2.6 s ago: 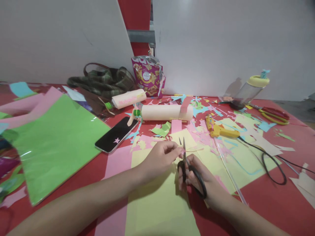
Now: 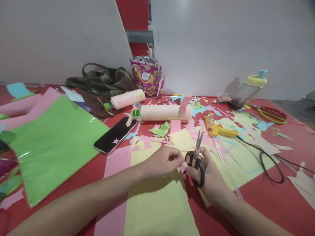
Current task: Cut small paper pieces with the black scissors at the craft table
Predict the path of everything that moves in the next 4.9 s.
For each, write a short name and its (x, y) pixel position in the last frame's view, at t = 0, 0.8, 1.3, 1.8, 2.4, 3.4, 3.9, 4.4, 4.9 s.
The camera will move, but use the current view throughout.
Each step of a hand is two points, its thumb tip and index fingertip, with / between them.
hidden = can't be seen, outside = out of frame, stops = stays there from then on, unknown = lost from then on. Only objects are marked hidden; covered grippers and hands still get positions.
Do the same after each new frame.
black scissors: (195, 160) (198, 158) (189, 165) (183, 170) stops
small paper piece: (184, 166) (186, 163) (174, 140) (170, 141) (174, 149) (175, 151) (175, 151) (173, 152) (171, 150)
left hand: (182, 160)/(181, 172) (188, 164)/(185, 179) (175, 143)/(169, 153) (171, 143)/(164, 154) (174, 152)/(168, 163) (176, 152)/(168, 163) (176, 152)/(168, 163) (173, 153)/(166, 163) (171, 154)/(165, 163)
right hand: (185, 167)/(196, 157) (187, 163)/(199, 157) (184, 170)/(192, 167) (194, 189)/(185, 173) (192, 188)/(184, 171) (194, 187)/(183, 171) (197, 187)/(183, 173) (194, 186)/(184, 175) (191, 184)/(185, 177)

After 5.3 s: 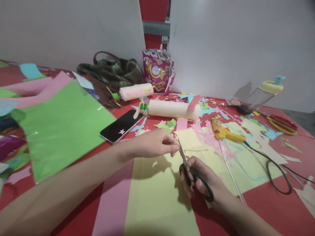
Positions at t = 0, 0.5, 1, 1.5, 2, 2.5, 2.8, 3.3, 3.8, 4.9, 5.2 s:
black scissors: (190, 169) (190, 168) (191, 167) (192, 166) (192, 166) (191, 166) (191, 166) (191, 167) (191, 167) (199, 159) (204, 159)
small paper piece: (178, 146) (180, 147) (182, 147) (185, 147) (186, 148) (185, 150) (186, 151) (186, 151) (188, 153) (190, 160) (189, 165)
left hand: (179, 150)/(171, 158) (182, 149)/(173, 159) (185, 149)/(176, 160) (187, 147)/(176, 159) (190, 148)/(183, 161) (187, 149)/(183, 163) (188, 150)/(183, 162) (190, 149)/(183, 163) (191, 151)/(186, 165) (192, 159)/(186, 171) (192, 170)/(183, 181)
right hand: (199, 185)/(192, 175) (200, 179)/(191, 174) (201, 180)/(192, 174) (197, 176)/(192, 173) (199, 176)/(191, 171) (199, 176)/(192, 172) (196, 175)/(192, 173) (195, 174)/(191, 173) (194, 174)/(190, 174) (194, 164)/(199, 161) (191, 165)/(202, 158)

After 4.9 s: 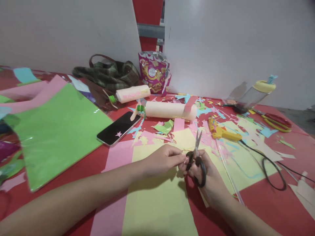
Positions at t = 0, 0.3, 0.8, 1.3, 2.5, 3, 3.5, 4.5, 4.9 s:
black scissors: (196, 159) (200, 158) (197, 161) (200, 158) (187, 166) (188, 166) stops
small paper piece: (187, 161) (186, 165) (186, 168) (181, 156) (173, 135) (179, 146) stops
left hand: (188, 159)/(182, 172) (189, 170)/(180, 182) (185, 172)/(175, 182) (181, 154)/(175, 164) (175, 135)/(170, 145) (178, 146)/(173, 156) (178, 145)/(173, 156) (178, 147)/(172, 157) (177, 148)/(168, 158)
right hand: (190, 164)/(196, 161) (188, 165)/(199, 158) (186, 170)/(198, 161) (189, 165)/(201, 159) (189, 177)/(188, 169) (193, 179)/(187, 169) (196, 178)/(187, 169) (196, 177)/(190, 171) (194, 179)/(188, 174)

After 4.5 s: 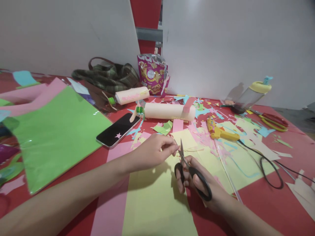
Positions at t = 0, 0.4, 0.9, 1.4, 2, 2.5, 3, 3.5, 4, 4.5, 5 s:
small paper piece: (179, 148) (177, 149) (176, 148) (177, 150) (180, 151) (181, 151) (181, 153) (181, 153) (182, 154) (182, 155) (181, 157)
left hand: (177, 147)/(171, 157) (176, 148)/(167, 158) (176, 149)/(167, 160) (177, 150)/(171, 161) (179, 150)/(176, 161) (180, 150)/(178, 162) (181, 151)/(178, 164) (181, 151)/(178, 165) (181, 151)/(179, 165) (182, 152)/(176, 166) (181, 152)/(173, 165)
right hand: (195, 177)/(188, 171) (193, 179)/(187, 174) (192, 179)/(187, 174) (193, 180)/(187, 173) (193, 176)/(188, 172) (193, 175)/(188, 171) (193, 177)/(188, 173) (190, 174)/(188, 172) (187, 175)/(188, 172) (188, 176)/(189, 173) (189, 177)/(189, 174)

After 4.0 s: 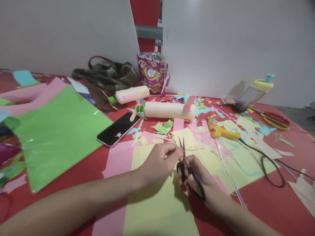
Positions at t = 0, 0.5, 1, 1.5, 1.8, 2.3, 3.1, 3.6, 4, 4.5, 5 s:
black scissors: (187, 167) (187, 167) (187, 167) (191, 163) (199, 158) (200, 158) (198, 161) (197, 161) (196, 162) (196, 162) (197, 160)
small paper piece: (182, 153) (182, 154) (182, 156) (182, 155) (186, 162) (186, 161) (157, 137) (147, 143) (146, 143) hidden hidden
cut yellow paper sheet: (199, 155) (199, 155) (199, 155) (199, 155) (199, 155) (199, 155) (199, 155) (199, 155) (199, 155) (199, 155) (191, 147)
left hand: (182, 150)/(179, 164) (182, 151)/(176, 165) (182, 151)/(173, 164) (183, 152)/(176, 165) (187, 159)/(181, 173) (186, 162)/(183, 173) (160, 137)/(157, 139) (147, 144)/(145, 147) (146, 143)/(146, 143) (174, 154)/(173, 148) (178, 145)/(177, 150)
right hand: (188, 174)/(188, 171) (189, 175)/(189, 172) (190, 176)/(190, 173) (189, 165)/(191, 165) (188, 163)/(198, 158) (188, 163)/(201, 158) (187, 166)/(200, 159) (185, 168)/(197, 161) (185, 168)/(197, 161) (185, 168)/(198, 161) (188, 166)/(199, 158)

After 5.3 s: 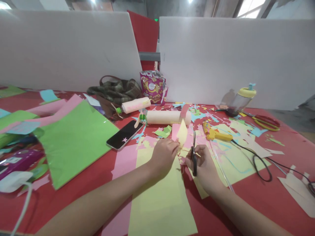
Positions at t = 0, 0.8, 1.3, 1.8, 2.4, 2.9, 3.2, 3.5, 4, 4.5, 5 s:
black scissors: (194, 155) (196, 149) (192, 151) (192, 151) (196, 149) (196, 149) (196, 149) (196, 149) (197, 148) (193, 151) (198, 147)
cut yellow paper sheet: (187, 147) (189, 153) (187, 152) (187, 151) (190, 154) (190, 151) (190, 151) (190, 151) (191, 153) (188, 152) (190, 157)
left hand: (179, 147)/(179, 151) (188, 155)/(187, 156) (189, 159)/(184, 160) (188, 158)/(187, 159) (189, 153)/(184, 155) (189, 155)/(185, 157) (190, 155)/(185, 156) (190, 155)/(183, 157) (189, 155)/(181, 156) (189, 156)/(184, 157) (189, 155)/(184, 155)
right hand: (186, 160)/(196, 153) (191, 156)/(198, 149) (192, 157)/(195, 151) (192, 158)/(194, 151) (189, 153)/(199, 147) (189, 154)/(199, 148) (189, 154)/(199, 148) (189, 153)/(199, 148) (191, 152)/(200, 148) (190, 157)/(196, 150) (190, 151)/(201, 147)

